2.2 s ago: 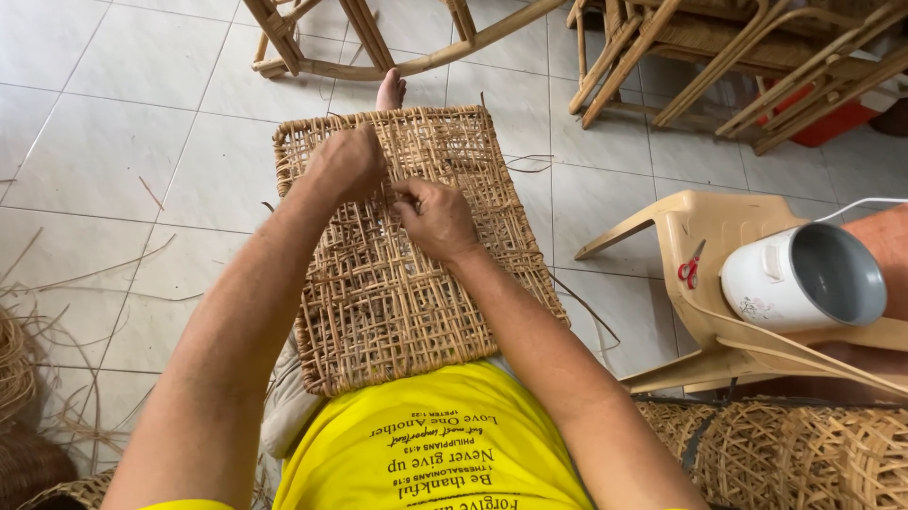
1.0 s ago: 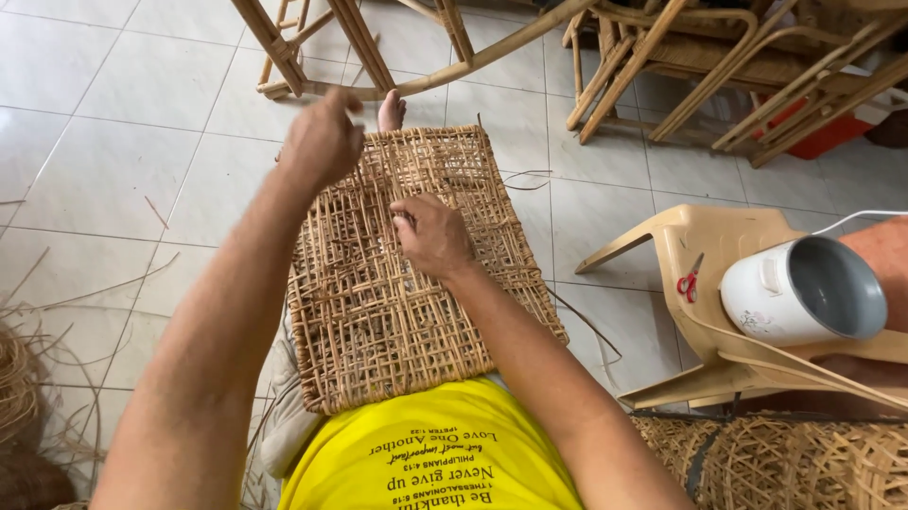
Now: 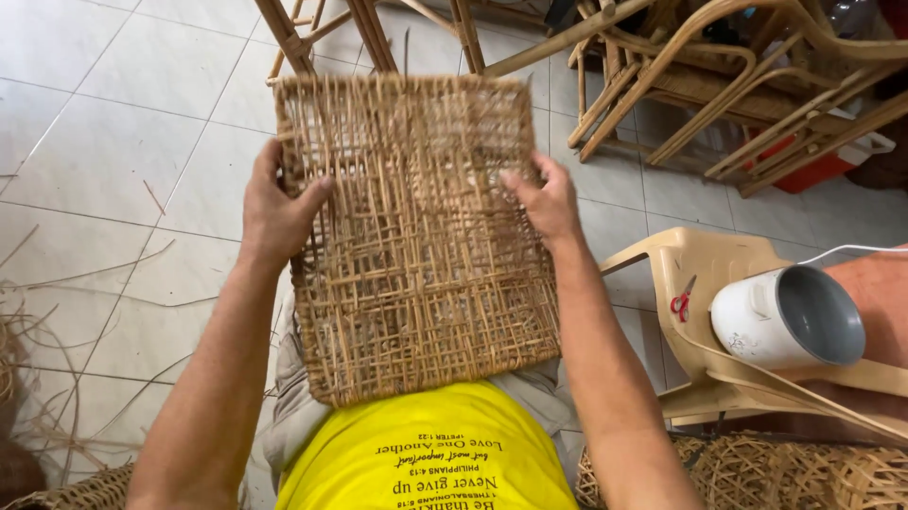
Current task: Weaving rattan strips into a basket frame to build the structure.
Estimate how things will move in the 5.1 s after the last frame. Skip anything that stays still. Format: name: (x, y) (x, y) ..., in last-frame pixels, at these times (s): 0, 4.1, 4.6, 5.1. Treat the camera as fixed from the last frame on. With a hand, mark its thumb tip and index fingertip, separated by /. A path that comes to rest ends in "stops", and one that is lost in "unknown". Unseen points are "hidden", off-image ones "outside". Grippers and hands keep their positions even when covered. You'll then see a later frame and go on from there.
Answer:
rectangular woven rattan panel: (417, 244) hidden (434, 198) (436, 199)
left hand: (338, 180)/(291, 141) (418, 211)/(416, 190) (422, 191)/(424, 165) (437, 212)/(427, 156)

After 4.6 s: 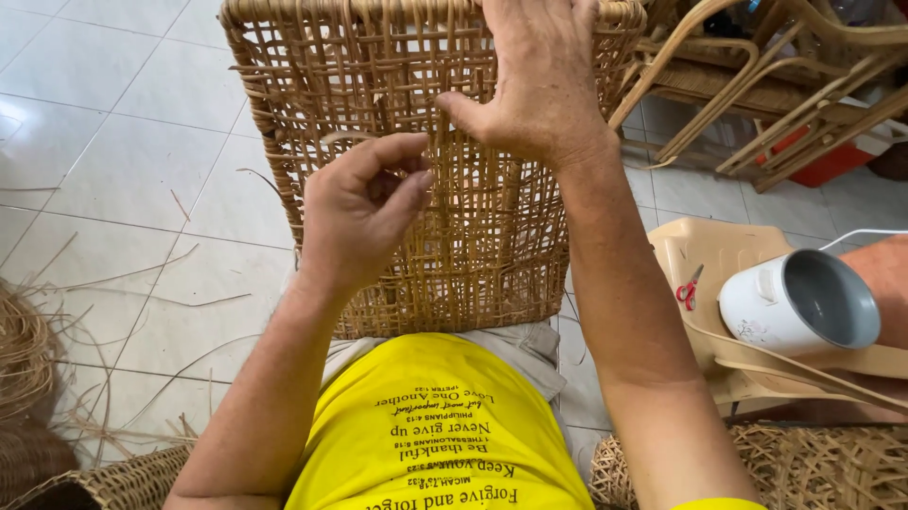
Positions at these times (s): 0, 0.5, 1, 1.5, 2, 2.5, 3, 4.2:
thin rattan strip: (424, 160) (430, 167) (434, 170) (441, 166) (424, 160) (423, 160) (422, 152) (428, 157)
left hand: (422, 173)/(424, 147) (438, 195)/(428, 140) (428, 181)/(427, 144) (463, 188)/(435, 141) (428, 182)/(418, 162) (426, 203)/(425, 181) (423, 186)/(422, 166) (419, 177)/(424, 164)

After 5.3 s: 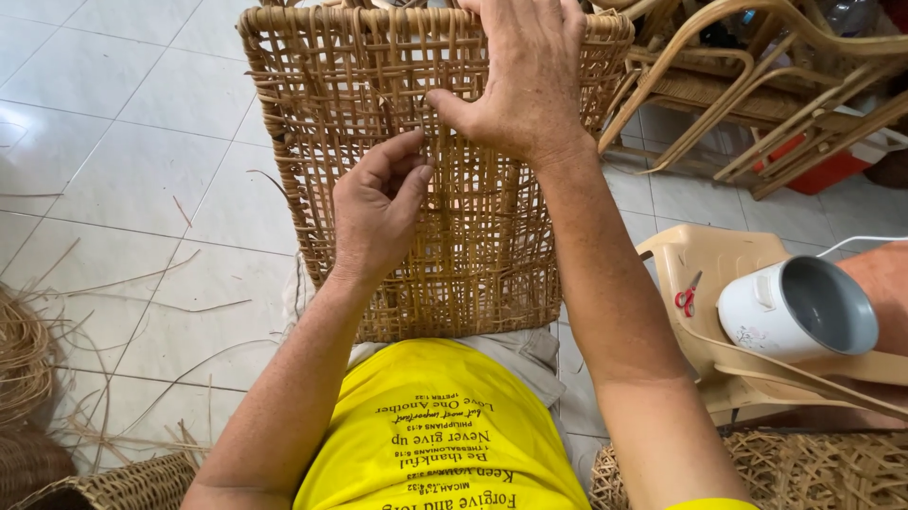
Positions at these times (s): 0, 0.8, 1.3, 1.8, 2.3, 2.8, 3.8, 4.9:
thin rattan strip: (424, 149) (425, 150) (422, 152) (425, 150) (424, 150) (429, 146) (421, 135) (412, 98)
left hand: (425, 173)/(419, 138) (425, 176)/(418, 137) (423, 176)/(416, 139) (425, 172)/(419, 143) (424, 175)/(420, 146) (429, 168)/(423, 136) (425, 162)/(404, 128) (399, 33)/(390, 51)
right hand: (440, 93)/outside (411, 86)/outside (427, 77)/outside (430, 73)/outside (425, 87)/outside (421, 74)/outside (420, 132)/outside (407, 120)/outside

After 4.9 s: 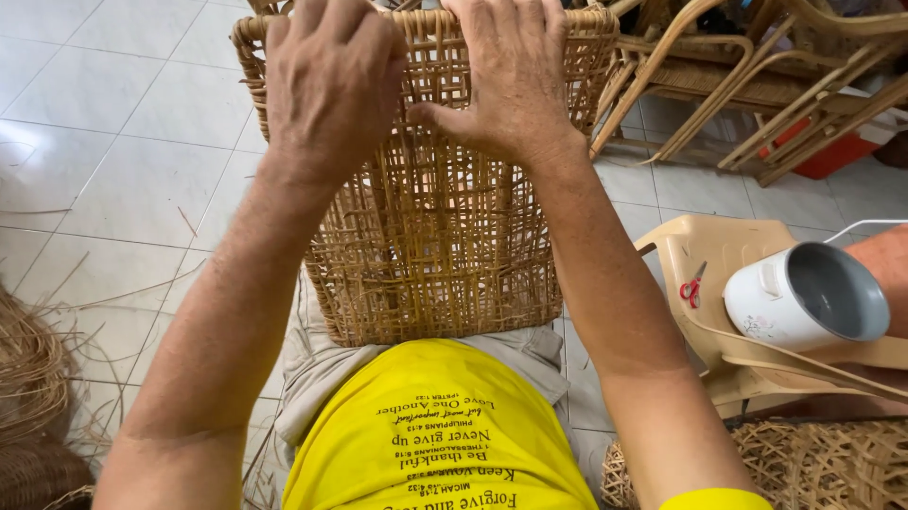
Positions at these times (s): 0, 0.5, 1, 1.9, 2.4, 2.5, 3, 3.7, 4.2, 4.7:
thin rattan strip: (402, 99) (402, 80) (403, 60) (402, 70) (401, 71) (406, 77) (383, 75) (416, 124) (411, 154) (419, 141)
right hand: (399, 121)/outside (430, 96)/outside (439, 106)/(454, 2) (432, 112)/outside (437, 112)/outside (431, 113)/outside (432, 113)/outside (435, 114)/outside (431, 120)/outside (404, 119)/outside

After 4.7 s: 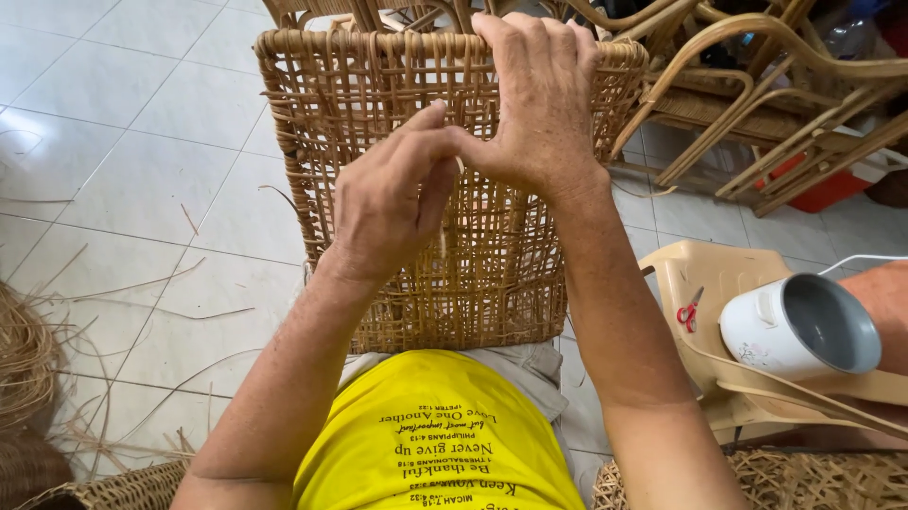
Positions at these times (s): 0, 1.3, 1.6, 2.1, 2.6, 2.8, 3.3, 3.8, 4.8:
thin rattan strip: (441, 156) (434, 157) (433, 139) (435, 144) (436, 134) (436, 130) (426, 124) (429, 132) (424, 121)
left hand: (451, 153)/(447, 146) (448, 139)/(450, 124) (433, 133)/(440, 117) (431, 139)/(439, 119) (429, 124)/(435, 113) (432, 119)/(436, 102) (418, 119)/(420, 107) (426, 122)/(427, 115) (425, 121)/(414, 102)
right hand: (426, 134)/(481, 20) (427, 136)/(479, 26) (444, 130)/(479, 26) stops

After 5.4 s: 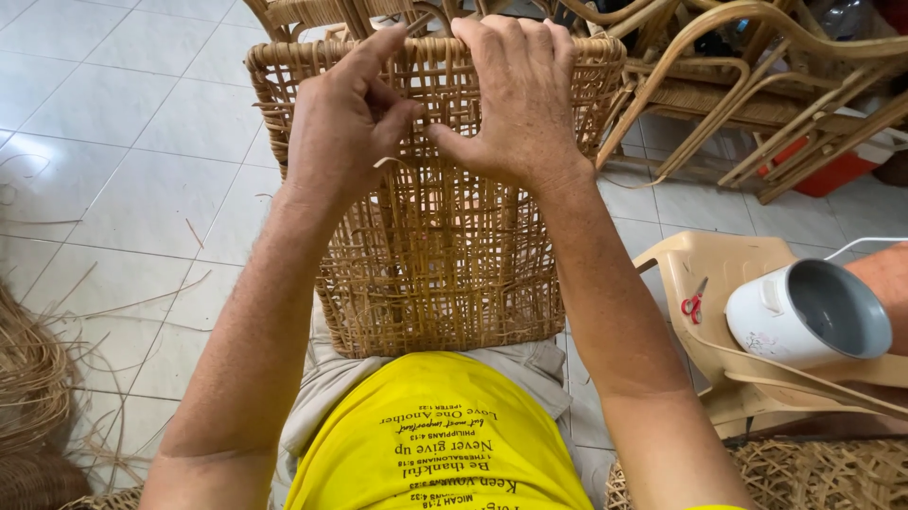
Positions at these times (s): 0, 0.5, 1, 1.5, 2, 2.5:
thin rattan strip: (410, 99) (413, 77) stops
left hand: (404, 106)/(395, 27) (411, 67)/(415, 55) outside outside outside/(417, 3) (403, 58)/(402, 55)
right hand: (438, 126)/(461, 23) (451, 127)/(459, 24) (437, 134)/(460, 28) (405, 97)/(467, 47) (426, 87)/(468, 42) (421, 127)/(461, 24)

